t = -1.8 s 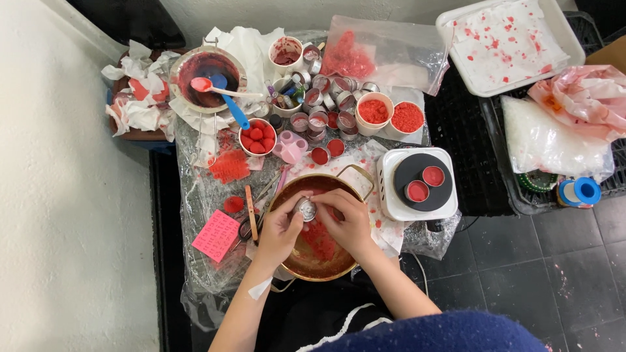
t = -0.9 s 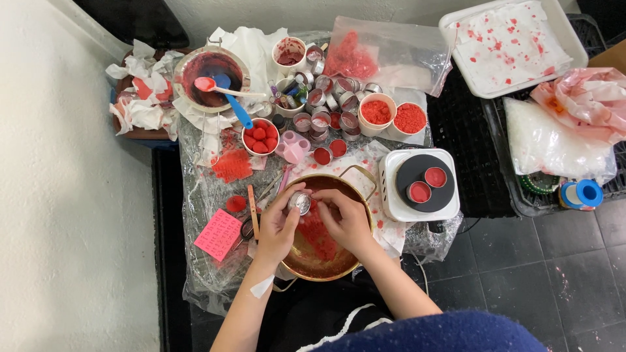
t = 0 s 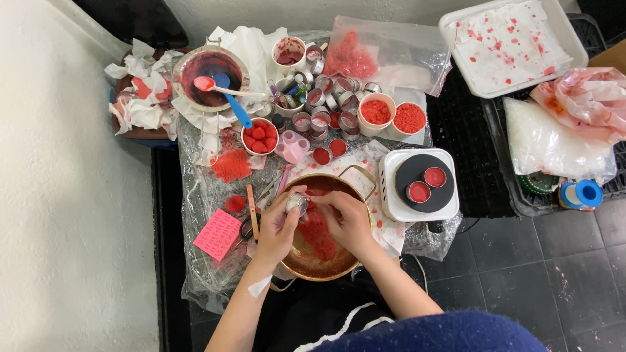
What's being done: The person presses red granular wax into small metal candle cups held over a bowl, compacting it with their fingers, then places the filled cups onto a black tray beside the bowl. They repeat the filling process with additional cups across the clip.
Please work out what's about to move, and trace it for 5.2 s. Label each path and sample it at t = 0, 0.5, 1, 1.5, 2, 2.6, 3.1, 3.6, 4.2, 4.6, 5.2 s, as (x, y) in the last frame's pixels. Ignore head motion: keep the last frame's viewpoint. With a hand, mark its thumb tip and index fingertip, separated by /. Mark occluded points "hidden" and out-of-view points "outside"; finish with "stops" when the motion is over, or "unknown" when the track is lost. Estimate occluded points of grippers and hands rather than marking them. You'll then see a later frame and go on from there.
small silver metal candle cup: (297, 204) (306, 202) (301, 202) (298, 197) (300, 197) (300, 194) (311, 203) (304, 199) (310, 201) (310, 203) (310, 206)
left hand: (298, 208)/(304, 188) (310, 211)/(313, 189) (296, 205)/(306, 187) (296, 205)/(299, 182) (303, 209)/(299, 184) (299, 205)/(294, 181) (312, 217)/(309, 193) (303, 210)/(299, 185) (309, 213)/(306, 185) stops
right hand: (321, 206)/(316, 199) (327, 204)/(325, 200) (335, 197)/(323, 183) (321, 206)/(323, 195) (318, 210)/(315, 203) (329, 200)/(317, 189) (324, 202)/(324, 201) (325, 204)/(324, 196) (325, 205)/(324, 198) stops

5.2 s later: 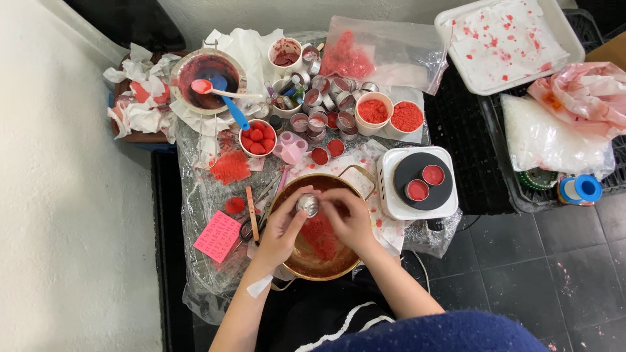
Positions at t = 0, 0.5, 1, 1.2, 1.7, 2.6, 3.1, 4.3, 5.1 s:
small silver metal candle cup: (308, 205) (303, 202) (300, 203) (299, 205) (303, 212) (291, 204) (295, 203) stops
left hand: (306, 212)/(312, 187) (298, 206)/(303, 184) (292, 202)/(306, 190) (286, 197)/(307, 196) (290, 201)/(308, 203) (279, 202)/(297, 188) (284, 204)/(298, 187) (291, 204)/(300, 186) (294, 206)/(303, 188)
right hand: (323, 207)/(321, 201) (324, 197)/(319, 188) (326, 198)/(323, 188) (318, 204)/(317, 196) (317, 209)/(313, 201) (325, 198)/(320, 180) (312, 209)/(311, 200) stops

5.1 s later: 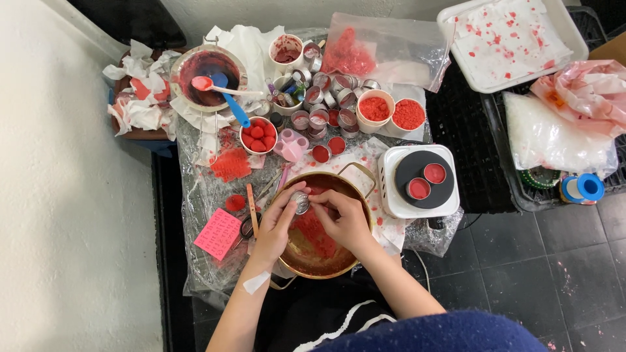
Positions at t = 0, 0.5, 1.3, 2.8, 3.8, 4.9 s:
left hand: (295, 203)/(304, 184) (303, 205)/(310, 187) (291, 199)/(301, 186) (292, 202)/(302, 189) (279, 196)/(295, 184) (286, 199)/(298, 186)
right hand: (315, 206)/(315, 200) (315, 206)/(316, 200) (322, 198)/(321, 188) (311, 212)/(310, 206) (312, 210)/(317, 206) (319, 201)/(316, 192)

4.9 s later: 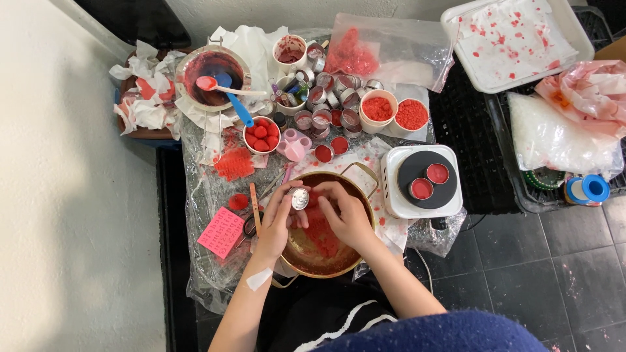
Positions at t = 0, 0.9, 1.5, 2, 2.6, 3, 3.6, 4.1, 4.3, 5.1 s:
small silver metal candle cup: (298, 198) (305, 207) (303, 209) (299, 210) (301, 212) (301, 209) (296, 201) stops
left hand: (288, 197)/(300, 185) (304, 204)/(315, 194) (289, 196)/(310, 200) (283, 193)/(310, 205) (285, 195)/(310, 207) (287, 196)/(310, 206) (286, 196)/(300, 191) (300, 202)/(298, 184) (300, 203)/(294, 186) (302, 203)/(287, 202)
right hand: (321, 200)/(318, 191) (317, 210)/(317, 204) (316, 205)/(314, 193) (326, 192)/(318, 183) (308, 216)/(305, 209) (306, 223)/(303, 217) (314, 207)/(314, 199) (313, 205)/(315, 196) (313, 205)/(315, 198) (316, 203)/(309, 192)

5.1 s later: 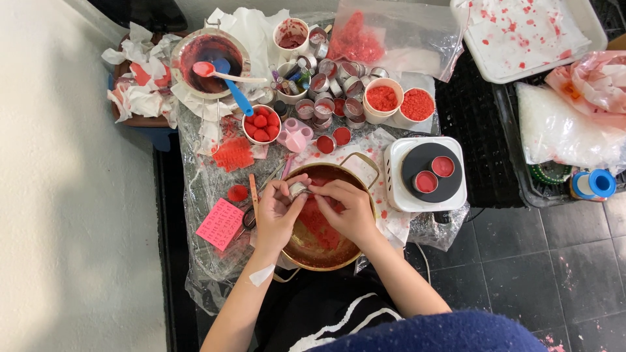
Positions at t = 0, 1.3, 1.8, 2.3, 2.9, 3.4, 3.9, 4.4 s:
left hand: (304, 197)/(288, 195) (306, 202)/(285, 205) (311, 202)/(286, 210) (311, 202)/(286, 211) (313, 201)/(287, 211) (312, 203)/(292, 201) (304, 197)/(293, 189) (304, 201)/(297, 193)

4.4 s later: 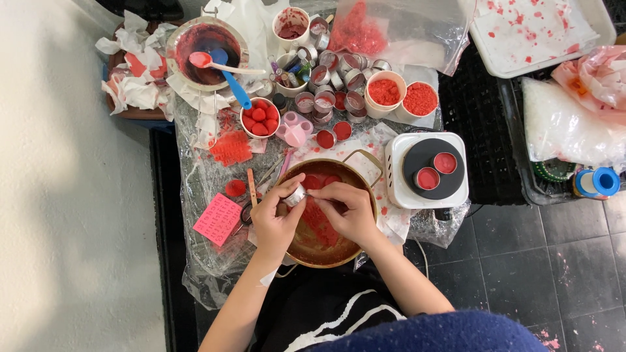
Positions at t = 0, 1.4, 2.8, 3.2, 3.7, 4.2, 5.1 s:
left hand: (303, 198)/(296, 189) (303, 193)/(296, 175) stops
right hand: (319, 201)/(313, 192) (330, 187)/(320, 175) (322, 195)/(317, 187) (318, 198)/(315, 189) (316, 203)/(310, 195) (319, 194)/(317, 186) (317, 196)/(313, 188)

